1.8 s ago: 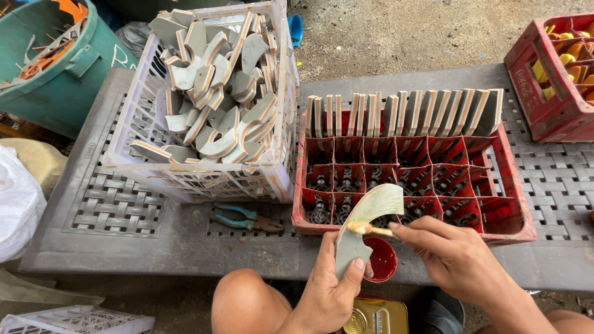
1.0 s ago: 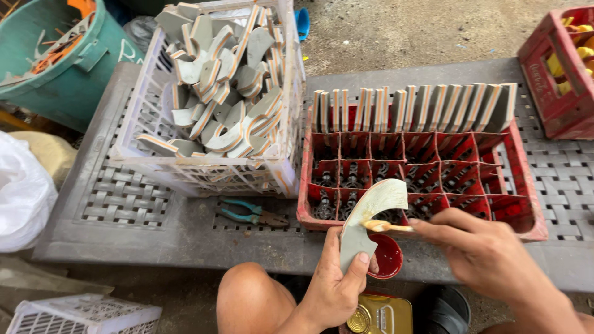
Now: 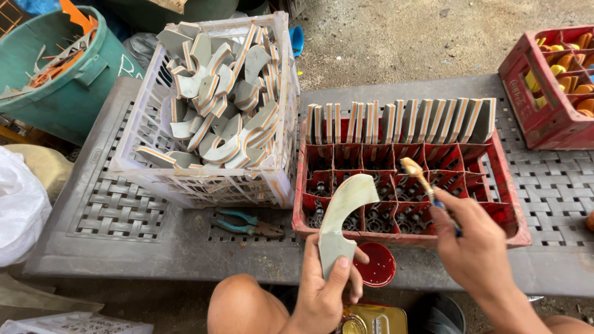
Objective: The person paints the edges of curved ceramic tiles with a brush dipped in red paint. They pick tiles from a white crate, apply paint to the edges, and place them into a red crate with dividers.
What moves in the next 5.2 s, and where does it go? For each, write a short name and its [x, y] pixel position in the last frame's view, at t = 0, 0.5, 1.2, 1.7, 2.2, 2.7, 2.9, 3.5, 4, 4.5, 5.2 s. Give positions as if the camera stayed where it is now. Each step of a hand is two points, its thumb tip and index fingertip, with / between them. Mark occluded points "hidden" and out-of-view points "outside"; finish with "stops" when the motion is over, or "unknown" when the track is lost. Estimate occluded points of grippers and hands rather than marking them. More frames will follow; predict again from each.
glue-coated toothbrush with blue handle: [431, 193] [413, 209] [439, 200] [433, 216] [416, 225] [440, 203] [392, 240] [395, 234] [405, 249] [394, 241] [560, 166]
curved grey tile with orange stripe: [338, 215] [375, 220] [384, 233] [385, 238] [369, 220] [378, 221] [373, 218] [375, 218] [372, 219] [377, 218] [369, 214]
left hand: [346, 257]/[340, 237] [347, 243]/[354, 219] [340, 255]/[360, 229] [337, 257]/[360, 231] [339, 242]/[346, 217] [339, 243]/[351, 219] [340, 241]/[350, 216] [339, 242]/[344, 211] [339, 241]/[344, 211] [338, 244]/[345, 212] [360, 248]/[341, 200]
right hand: [435, 212]/[439, 192] [450, 234]/[426, 209] [476, 225]/[454, 206] [467, 235]/[447, 212] [452, 246]/[431, 222] [461, 224]/[448, 201] [432, 253]/[408, 231] [432, 251]/[410, 227] [444, 263]/[412, 243] [435, 257]/[411, 233] [565, 187]/[573, 167]

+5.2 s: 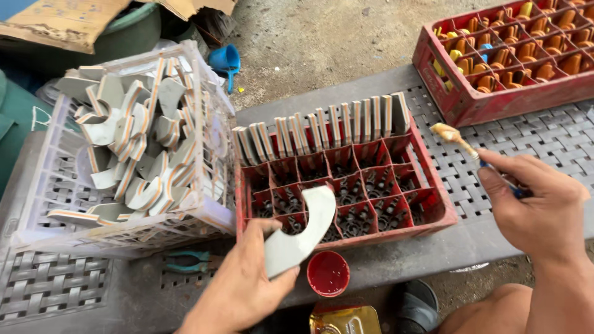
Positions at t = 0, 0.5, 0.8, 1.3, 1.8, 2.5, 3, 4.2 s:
glue-coated toothbrush with blue handle: [473, 155] [516, 156] [523, 156] [508, 157] [502, 161] [501, 161] [495, 163] [489, 168]
curved grey tile with orange stripe: [308, 234] [422, 82] [425, 96] [406, 96] [403, 106] [402, 114] stops
left hand: [303, 271]/[279, 225] [419, 105]/[391, 74] [425, 102]/[395, 79] [412, 95]/[387, 70] [410, 115]/[386, 88] [401, 109]/[376, 99] [401, 119]/[376, 98] [385, 127]/[375, 98]
right hand: [481, 174]/[483, 155] [521, 173]/[524, 151] [529, 174]/[529, 154] [516, 175]/[516, 151] [512, 179]/[510, 156] [511, 179]/[508, 157] [506, 181]/[500, 161] [501, 187]/[495, 167]

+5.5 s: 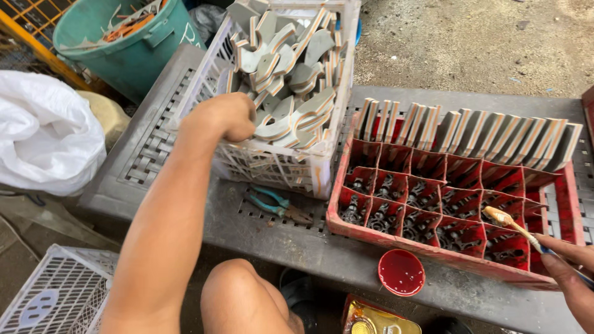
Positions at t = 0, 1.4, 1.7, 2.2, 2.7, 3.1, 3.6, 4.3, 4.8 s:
glue-coated toothbrush with blue handle: [531, 238] [447, 271] [419, 275] [435, 278] [453, 279] [457, 318] [450, 262] [432, 224] [437, 223]
curved grey tile with orange stripe: [267, 128] [284, 254] [283, 244] [306, 217] [332, 217] [335, 219] [350, 220] [376, 228] [381, 224]
left hand: [255, 120]/[245, 120] [288, 279]/[279, 264] [292, 279]/[289, 259] [317, 251]/[315, 236] [343, 253]/[337, 238] [343, 253]/[333, 237] [345, 250]/[347, 241] [378, 263]/[377, 251] [383, 262]/[382, 250]
right hand: [547, 255]/[540, 236] [471, 294]/[462, 273] [439, 295]/[430, 273] [454, 304]/[448, 279] [466, 303]/[468, 284] outside/[473, 324] [459, 281]/[454, 261] [437, 247]/[440, 231] [441, 244]/[445, 227]

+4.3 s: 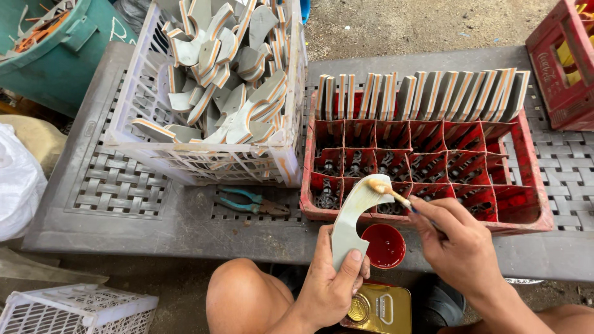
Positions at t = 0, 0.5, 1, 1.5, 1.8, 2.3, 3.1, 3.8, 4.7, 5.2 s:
glue-coated toothbrush with blue handle: [404, 200] [408, 199] [394, 208] [420, 185] [399, 192] [393, 218] [405, 217] [404, 186] [401, 216] [443, 184]
curved grey tile with orange stripe: [350, 215] [354, 210] [358, 206] [344, 197] [348, 198] [361, 211] [362, 208] [344, 200] [377, 197] [387, 206]
left hand: [358, 250]/[356, 237] [363, 248]/[360, 236] [367, 246]/[362, 231] [357, 240]/[353, 227] [361, 242]/[357, 227] [363, 245]/[364, 229] [366, 244]/[363, 227] [357, 240]/[352, 226] [339, 224]/[349, 191] [340, 225]/[357, 201]
right hand: [412, 221]/[413, 206] [415, 219]/[417, 201] [410, 223]/[415, 206] [420, 211]/[425, 194] [410, 211]/[414, 194] [417, 232]/[408, 214] [424, 231]/[418, 213] [415, 207]/[416, 189] [438, 225]/[419, 208] [473, 207]/[456, 189]

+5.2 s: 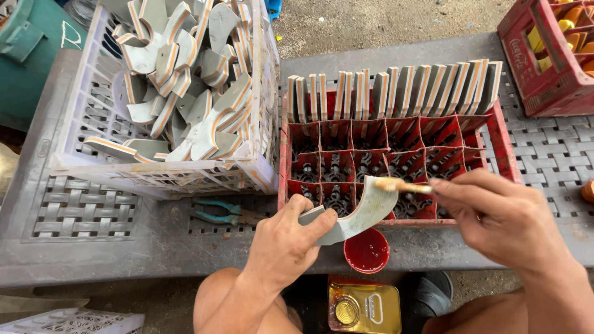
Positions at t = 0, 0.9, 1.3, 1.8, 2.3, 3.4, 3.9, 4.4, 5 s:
glue-coated toothbrush with blue handle: [418, 188] [447, 177] [390, 221] [376, 218] [381, 235] [404, 190] [424, 167] [515, 146] [505, 151]
curved grey tile with orange stripe: [364, 215] [362, 220] [353, 205] [354, 203] [349, 203] [348, 202] [359, 213] [277, 151] [284, 147]
left hand: [318, 238]/[332, 214] [315, 242]/[331, 216] [312, 234]/[320, 205] [314, 232]/[320, 202] [313, 230]/[319, 203] [306, 236]/[314, 204] [314, 244]/[324, 213] [257, 174]/[241, 146] [281, 117]/[286, 109]
right hand: [448, 210]/[430, 193] [465, 203]/[460, 187] [422, 234]/[405, 214] [407, 232]/[391, 213] [411, 246]/[394, 227] [416, 205]/[413, 191] [438, 187]/[438, 173] [514, 163]/[522, 150] [507, 166]/[513, 153]

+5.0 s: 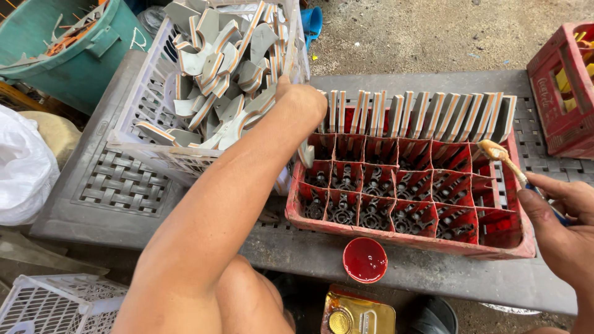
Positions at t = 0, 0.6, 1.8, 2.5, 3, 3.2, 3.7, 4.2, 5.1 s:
glue-coated toothbrush with blue handle: [522, 179] [512, 183] [490, 195] [482, 199] [480, 207] [457, 213] [391, 262] [398, 263] [398, 302]
curved grey tile with orange stripe: [306, 148] [311, 144] [312, 134] stops
curved grey tile with orange stripe: hidden hidden [232, 115] [186, 86] [240, 257] [242, 261] [274, 222] [295, 199] [317, 199]
left hand: [308, 120]/[313, 114] [316, 115]/[319, 118] [249, 112]/[235, 102] [195, 108]/[185, 88] [222, 287]/[219, 275] [234, 297]/[230, 284] [267, 272]/[269, 252] [300, 245]/[293, 231] [325, 241]/[321, 220]
right hand: [522, 194]/[531, 182] [517, 200]/[522, 188] [493, 211]/[492, 194] [489, 216]/[488, 199] [487, 222]/[486, 203] [463, 228]/[463, 214] [407, 277]/[402, 259] [416, 287]/[411, 261] [419, 311]/[414, 303]

